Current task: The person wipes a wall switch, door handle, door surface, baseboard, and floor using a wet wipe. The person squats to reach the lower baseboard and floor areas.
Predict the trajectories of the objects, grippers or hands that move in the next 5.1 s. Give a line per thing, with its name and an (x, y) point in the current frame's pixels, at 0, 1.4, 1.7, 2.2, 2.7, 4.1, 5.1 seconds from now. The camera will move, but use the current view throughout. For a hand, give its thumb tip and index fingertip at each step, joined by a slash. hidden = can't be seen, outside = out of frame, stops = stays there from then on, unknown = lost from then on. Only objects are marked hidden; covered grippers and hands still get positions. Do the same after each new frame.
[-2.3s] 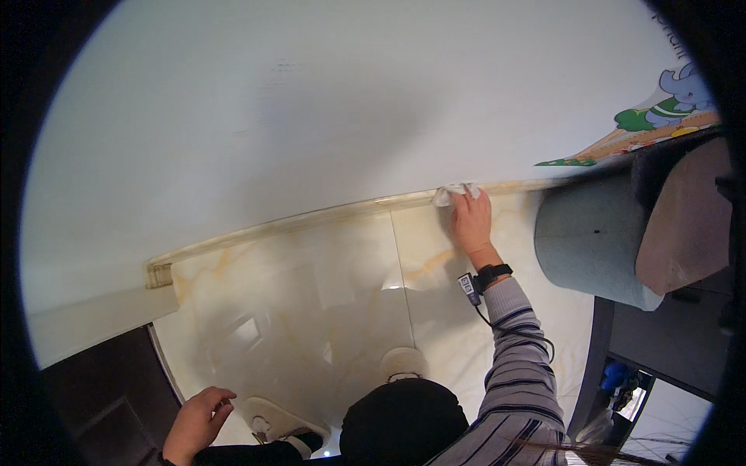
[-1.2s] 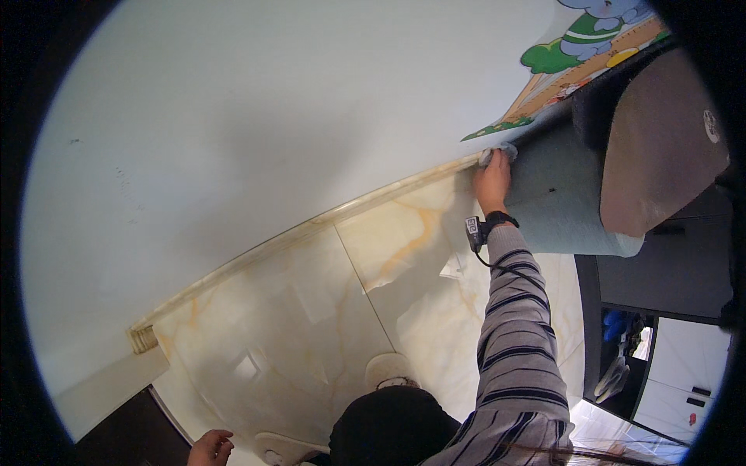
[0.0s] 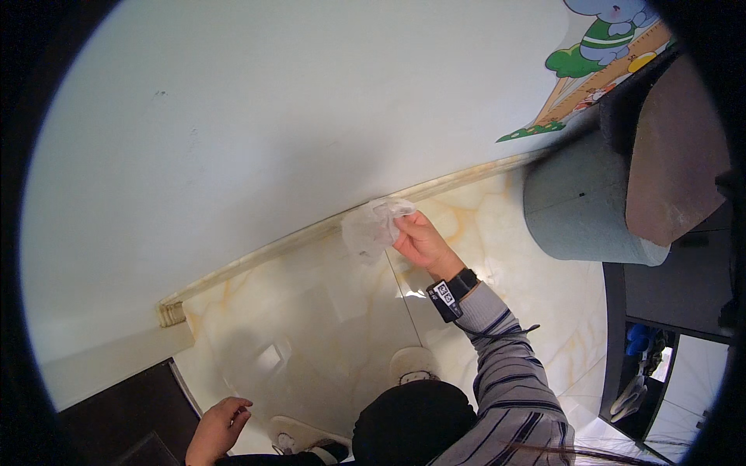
white wet wipe: (373, 228) (447, 181) (510, 164) (511, 170) (370, 214) (443, 185) (430, 188)
left hand: (250, 418)/(249, 406) (242, 411)/(243, 403) (240, 411)/(242, 404) (242, 410)/(244, 400) (236, 411)/(237, 401) (233, 413)/(236, 407) (230, 407)/(232, 400)
right hand: (394, 217)/(380, 202) (418, 185)/(444, 179) (496, 162)/(505, 158) (506, 166)/(491, 155) (348, 225)/(369, 213) (422, 191)/(434, 180) (405, 197)/(410, 188)

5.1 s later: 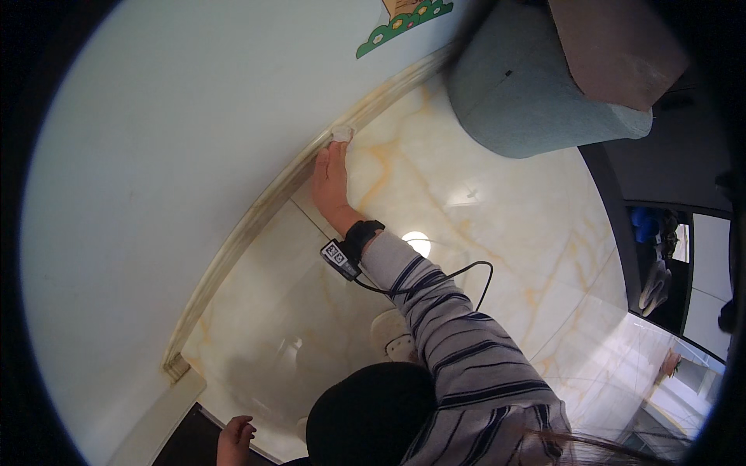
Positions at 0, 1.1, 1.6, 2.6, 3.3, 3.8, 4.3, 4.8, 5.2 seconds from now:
white wet wipe: (342, 135) (369, 109) (286, 185) (433, 73) (251, 233) (352, 133) (281, 205) (311, 174) (372, 109)
left hand: (249, 429)/(250, 422) (250, 435)/(251, 427) (247, 432)/(248, 425) (254, 441)/(254, 433) (254, 459)/(253, 450) (258, 465)/(255, 455) outside/(250, 457) stops
right hand: (317, 156)/(324, 145) (344, 123)/(353, 113) (271, 206)/(281, 182) (408, 76)/(412, 70) (240, 258)/(247, 233) (324, 157)/(335, 139) (266, 232)/(276, 210) (296, 196)/(305, 175) (351, 110)/(351, 100)

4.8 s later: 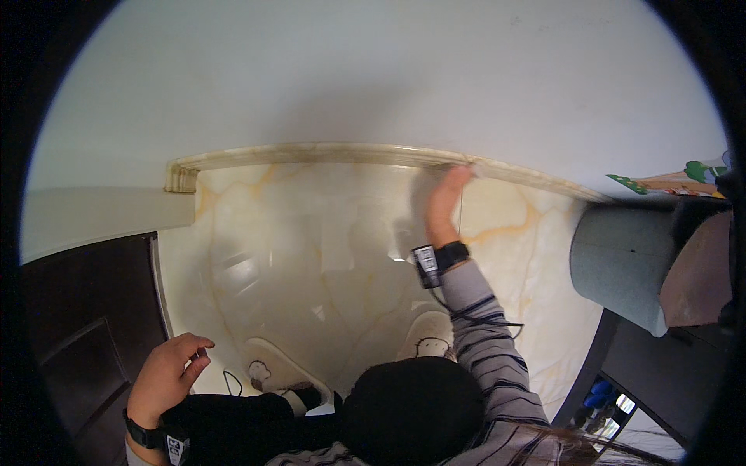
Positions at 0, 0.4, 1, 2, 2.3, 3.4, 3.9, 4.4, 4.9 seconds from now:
white wet wipe: (474, 170) (545, 180) (427, 167) (222, 157) (209, 161) (431, 167) (524, 174) (526, 216) (505, 190)
left hand: (208, 361)/(209, 347) (204, 366)/(205, 350) (200, 383)/(199, 368) (245, 463)/(236, 445) (251, 463)/(242, 446) (265, 410)/(263, 391) (269, 372)/(267, 354) (262, 360)/(265, 344) (253, 348)/(257, 330)
right hand: (453, 171)/(465, 164) (540, 169)/(536, 159) (419, 196)/(424, 167) (246, 176)/(229, 160) (232, 176)/(218, 162) (452, 184)/(433, 167) (527, 200)/(524, 179) (555, 212)/(542, 202) (503, 197)/(507, 187)

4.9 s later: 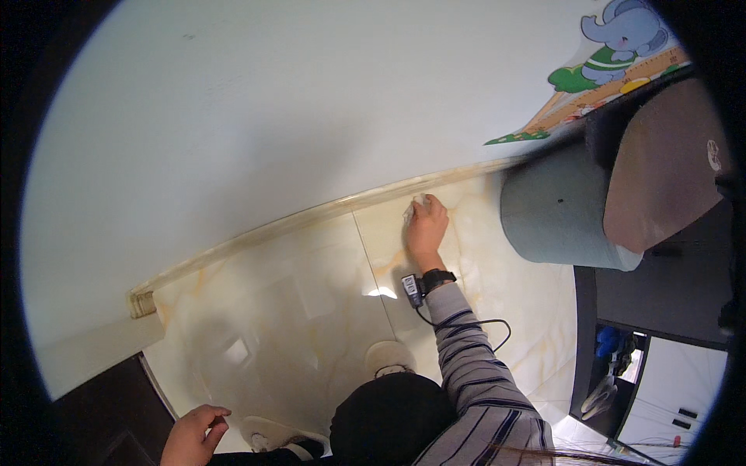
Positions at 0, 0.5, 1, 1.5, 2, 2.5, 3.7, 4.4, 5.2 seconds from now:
white wet wipe: (416, 206) (369, 212) (484, 178) (486, 194) (487, 211) hidden (408, 284) (464, 287) (467, 280)
left hand: (227, 428)/(226, 415) (222, 414)/(223, 401) stops
right hand: (418, 214)/(418, 202) (370, 242)/(368, 218) (470, 188)/(481, 179) (341, 263)/(346, 234) (459, 219)/(476, 210) (362, 298)/(364, 267) (408, 313)/(415, 290) (456, 301)/(459, 286) (463, 296)/(463, 283)

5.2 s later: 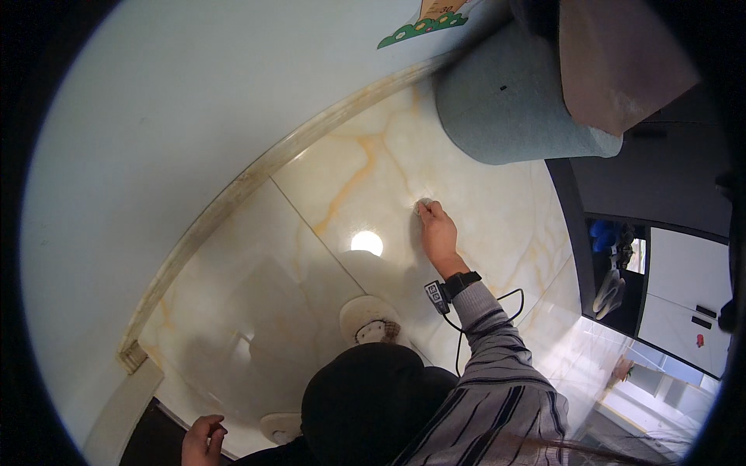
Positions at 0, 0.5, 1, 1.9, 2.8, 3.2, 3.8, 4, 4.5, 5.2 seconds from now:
white wet wipe: (425, 204) (425, 214) (419, 207) (383, 170) (353, 221) (502, 238) (497, 231) (457, 219) (502, 235) (270, 291)
right hand: (426, 222)/(421, 209) (425, 228)/(421, 214) (417, 220)/(413, 205) (375, 217)/(380, 186) (353, 262)/(357, 229) (479, 240)/(492, 233) (475, 243)/(488, 230) (435, 244)/(449, 226) (480, 242)/(493, 234) (300, 313)/(272, 290)

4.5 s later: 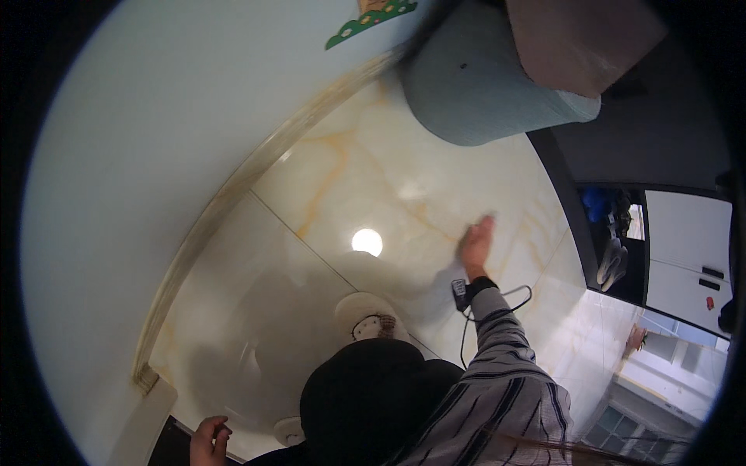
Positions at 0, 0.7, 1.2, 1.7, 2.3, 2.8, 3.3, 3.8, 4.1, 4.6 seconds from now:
white wet wipe: (492, 216) (265, 300) (333, 153) hidden hidden hidden (213, 323) (177, 295) (174, 312) (171, 337)
left hand: (226, 430)/(224, 417) (238, 436)/(232, 423) (239, 443)/(232, 431) (243, 451)/(236, 440) outside outside outside outside outside outside
right hand: (470, 226)/(482, 216) (296, 318)/(267, 298) (314, 192)/(319, 162) (292, 335)/(266, 332) (309, 345)/(279, 350) (326, 364)/(296, 369) (251, 333)/(220, 328) (212, 310)/(188, 305) (287, 372)/(266, 380) (201, 343)/(182, 342)

